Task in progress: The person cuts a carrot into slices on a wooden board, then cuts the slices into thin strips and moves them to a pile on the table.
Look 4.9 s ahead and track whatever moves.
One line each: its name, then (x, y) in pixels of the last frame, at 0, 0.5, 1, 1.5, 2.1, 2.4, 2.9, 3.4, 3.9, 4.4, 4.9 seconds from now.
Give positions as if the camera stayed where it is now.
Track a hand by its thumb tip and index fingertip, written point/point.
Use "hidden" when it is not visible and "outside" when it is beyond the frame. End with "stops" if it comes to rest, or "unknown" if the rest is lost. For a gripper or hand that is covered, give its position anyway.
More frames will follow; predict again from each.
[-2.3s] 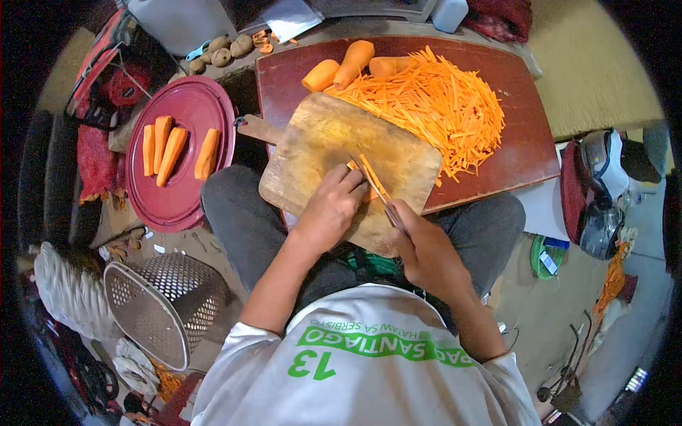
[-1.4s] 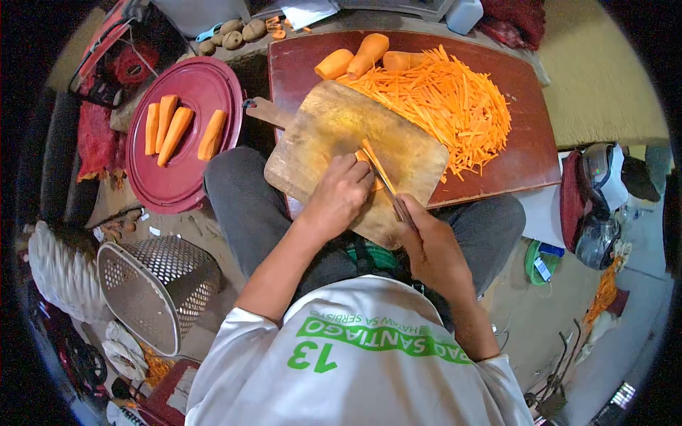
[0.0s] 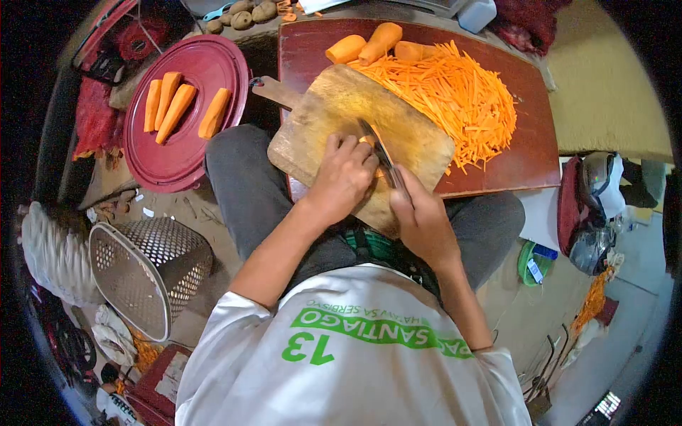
knife with patterned blade: (385, 159) (380, 151) (380, 146) (378, 146) (380, 158) (375, 145) (392, 163) (376, 177) (461, 105) (415, 143) (473, 104)
carrot slices cut into strips: (372, 155) (371, 156) (370, 157) (366, 152) (367, 150) (360, 138) (373, 149) (379, 148) hidden hidden hidden
left hand: (369, 173)/(369, 163) (366, 176)/(370, 165) (365, 178)/(369, 165) (360, 180)/(367, 166) (361, 170)/(366, 161) (361, 169)/(365, 160) (361, 157)/(358, 150) (325, 138)/(316, 139) (357, 153)/(359, 149) (337, 128)/(343, 118) (372, 130)/(373, 115)
right hand: (396, 191)/(395, 165) (390, 183)/(388, 161) (395, 173)/(392, 152) (391, 175)/(388, 152) (391, 191)/(388, 172) (388, 179)/(386, 158) (402, 198)/(404, 171) (393, 200)/(389, 174) (472, 130)/(465, 111) (434, 160)/(425, 141) (478, 141)/(484, 117)

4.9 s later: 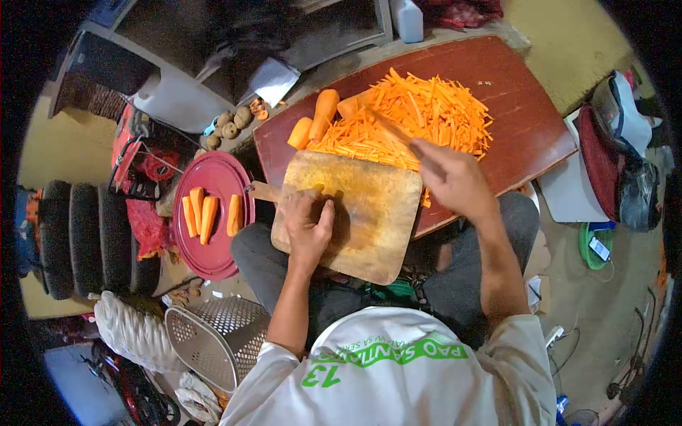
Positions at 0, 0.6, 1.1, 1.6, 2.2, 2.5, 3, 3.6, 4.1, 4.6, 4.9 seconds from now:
knife with patterned blade: (401, 135) (409, 161) (367, 196) (373, 183) (358, 206) (354, 208) (354, 207) (355, 212) (355, 216) (378, 218) (378, 224)
short peeled carrot chunk: (300, 132) (300, 132) (302, 131) (296, 129) (296, 131) (297, 132) (272, 155) (286, 146) (271, 159) (296, 214) (301, 206)
left hand: (328, 203)/(321, 191) (394, 121)/(389, 93) (298, 140)/(297, 126) (349, 163)/(331, 128) (312, 140)/(297, 119) (306, 141)/(296, 121) (274, 157)/(262, 130) (292, 148)/(277, 133) (278, 163)/(263, 137) (312, 221)/(297, 194) (311, 218)/(303, 192)
right hand: (422, 168)/(418, 141) (424, 192)/(408, 168) (390, 221)/(380, 202) (392, 210)/(379, 188) (384, 231)/(371, 213) (380, 232)/(369, 211) (381, 233)/(368, 211) (378, 240)/(367, 217) (380, 242)/(369, 218) (398, 251)/(400, 227) (398, 257)/(401, 231)

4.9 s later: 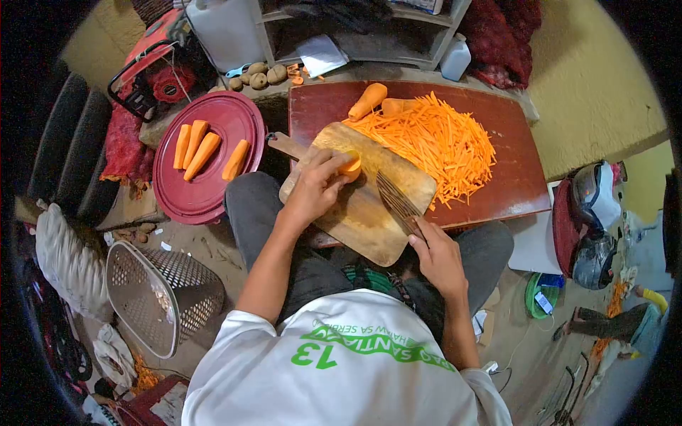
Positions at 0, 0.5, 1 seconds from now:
short peeled carrot chunk: (348, 164) (349, 175) (359, 183)
left hand: (344, 181)/(349, 154) (356, 190)/(348, 162) (363, 203)/(358, 184)
right hand: (413, 239)/(418, 219) (407, 230)/(410, 202) (406, 244)/(409, 210)

